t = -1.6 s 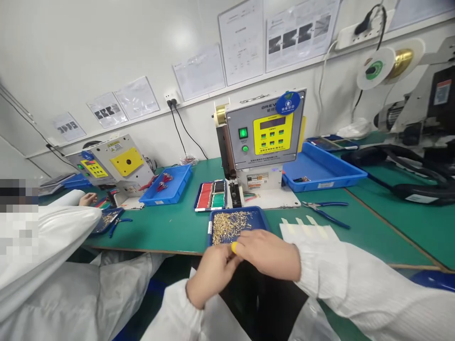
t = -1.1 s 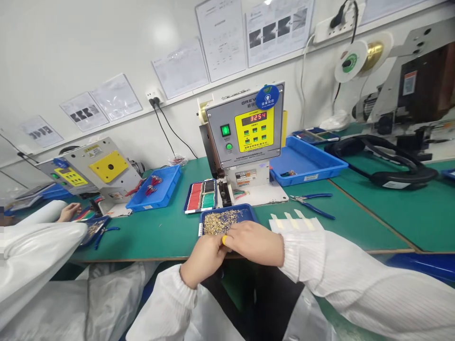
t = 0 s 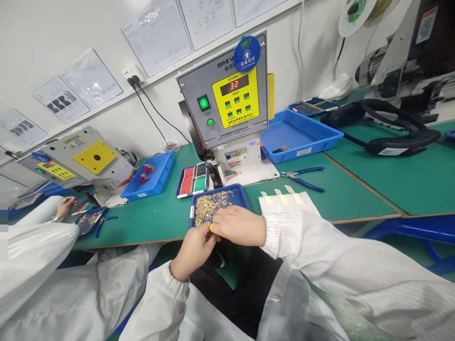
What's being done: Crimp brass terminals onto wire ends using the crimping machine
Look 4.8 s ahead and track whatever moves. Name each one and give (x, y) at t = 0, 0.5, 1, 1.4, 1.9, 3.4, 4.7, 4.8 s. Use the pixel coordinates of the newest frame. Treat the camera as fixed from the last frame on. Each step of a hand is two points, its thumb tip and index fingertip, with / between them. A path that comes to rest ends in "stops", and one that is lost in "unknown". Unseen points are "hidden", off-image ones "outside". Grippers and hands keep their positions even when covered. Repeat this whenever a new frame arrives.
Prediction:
left hand: (214, 235)/(216, 239) (218, 238)/(223, 243) (226, 235)/(229, 240) (229, 223)/(227, 232) (204, 200)/(209, 201) (176, 201)/(178, 201) (179, 188)/(181, 188) (181, 179)/(183, 180)
right hand: (217, 231)/(219, 232) (224, 235)/(225, 235) (231, 233)/(231, 233) (233, 224)/(236, 226) (233, 202)/(233, 208) (217, 182)/(221, 187) stops

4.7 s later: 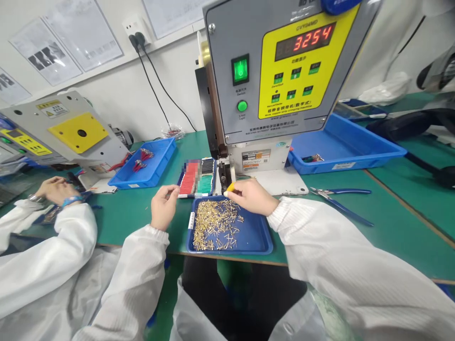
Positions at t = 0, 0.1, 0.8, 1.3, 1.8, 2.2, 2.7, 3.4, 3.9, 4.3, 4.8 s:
left hand: (178, 189)/(180, 189) (182, 178)/(184, 179) (205, 165)/(206, 165) (206, 167)/(207, 167) (202, 166)/(203, 166) (175, 195)/(176, 195) (158, 230)/(160, 230) stops
right hand: (227, 193)/(232, 199) (226, 194)/(233, 201) (225, 197)/(231, 203) (226, 195)/(237, 202) (226, 193)/(235, 201) (227, 190)/(231, 195) (239, 185)/(241, 191) (237, 182)/(241, 188) stops

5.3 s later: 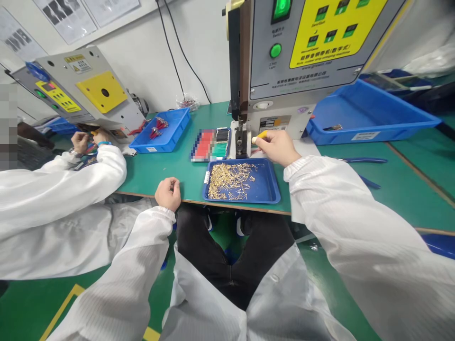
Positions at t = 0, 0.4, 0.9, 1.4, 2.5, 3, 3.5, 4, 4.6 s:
left hand: (177, 181)/(178, 182) (177, 181)/(178, 182) (178, 181)/(178, 182) (178, 181)/(178, 182) (179, 181)/(179, 182) (180, 182)/(181, 184) (180, 184)/(181, 186) (179, 182)/(180, 184) (217, 123)/(216, 126)
right hand: (255, 140)/(257, 146) (254, 139)/(257, 146) (256, 139)/(258, 145) (255, 139)/(259, 147) (251, 142)/(253, 149) (254, 142)/(255, 148) (252, 145)/(254, 150) (250, 146)/(253, 153) (236, 171)/(239, 170)

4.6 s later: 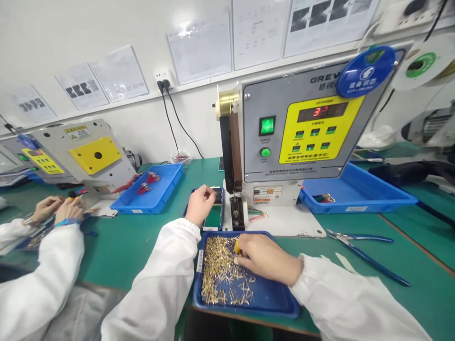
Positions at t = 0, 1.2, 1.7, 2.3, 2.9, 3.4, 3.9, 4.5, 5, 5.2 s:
small brass terminal: hidden (238, 250) (238, 250) (240, 241) (234, 215) (239, 199) (236, 194) stops
left hand: (214, 195)/(213, 198) (220, 195)/(218, 198) (215, 190)/(214, 194) (213, 198)/(215, 197) (209, 208)/(215, 211) (212, 205)/(215, 208) (213, 198)/(216, 201) (214, 196)/(217, 199) (212, 198)/(214, 203) (211, 198)/(214, 202)
right hand: (239, 258)/(242, 256) (242, 248)/(244, 252) (241, 249)/(243, 252) (239, 238)/(249, 246) (235, 219)/(234, 216) (240, 199)/(242, 198) (239, 194)/(241, 199) stops

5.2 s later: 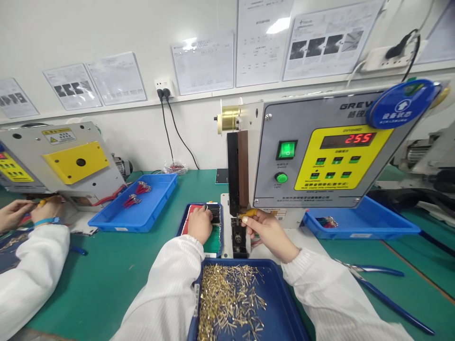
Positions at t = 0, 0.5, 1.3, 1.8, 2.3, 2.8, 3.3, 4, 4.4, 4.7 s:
short black wire: hidden (215, 221) (226, 217) (230, 219) stops
left hand: (209, 216)/(211, 220) (212, 215)/(215, 219) (222, 218)/(228, 218) (223, 219)/(229, 218) (224, 219)/(230, 217) stops

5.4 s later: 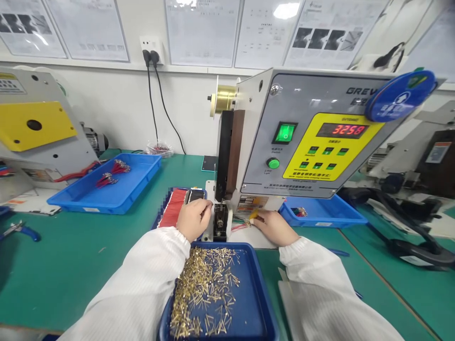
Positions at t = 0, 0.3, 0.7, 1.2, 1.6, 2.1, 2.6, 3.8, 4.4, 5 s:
small brass terminal: hidden hidden hidden hidden hidden hidden (226, 262) (222, 259) (220, 250) (219, 257)
left hand: (209, 205)/(212, 206) (210, 206)/(213, 206) (210, 207)/(214, 206) (211, 207)/(214, 207) (210, 208)/(214, 207) (211, 207)/(214, 207) (211, 207)/(214, 208) (175, 197)/(178, 198) (172, 200)/(176, 203) (194, 208)/(196, 213)
right hand: (252, 217)/(251, 222) (250, 217)/(250, 223) (223, 262)/(230, 266) (217, 276)/(215, 273) (238, 276)/(242, 272) (234, 248)/(237, 256) (230, 258)/(235, 263) (228, 255)/(225, 262) stops

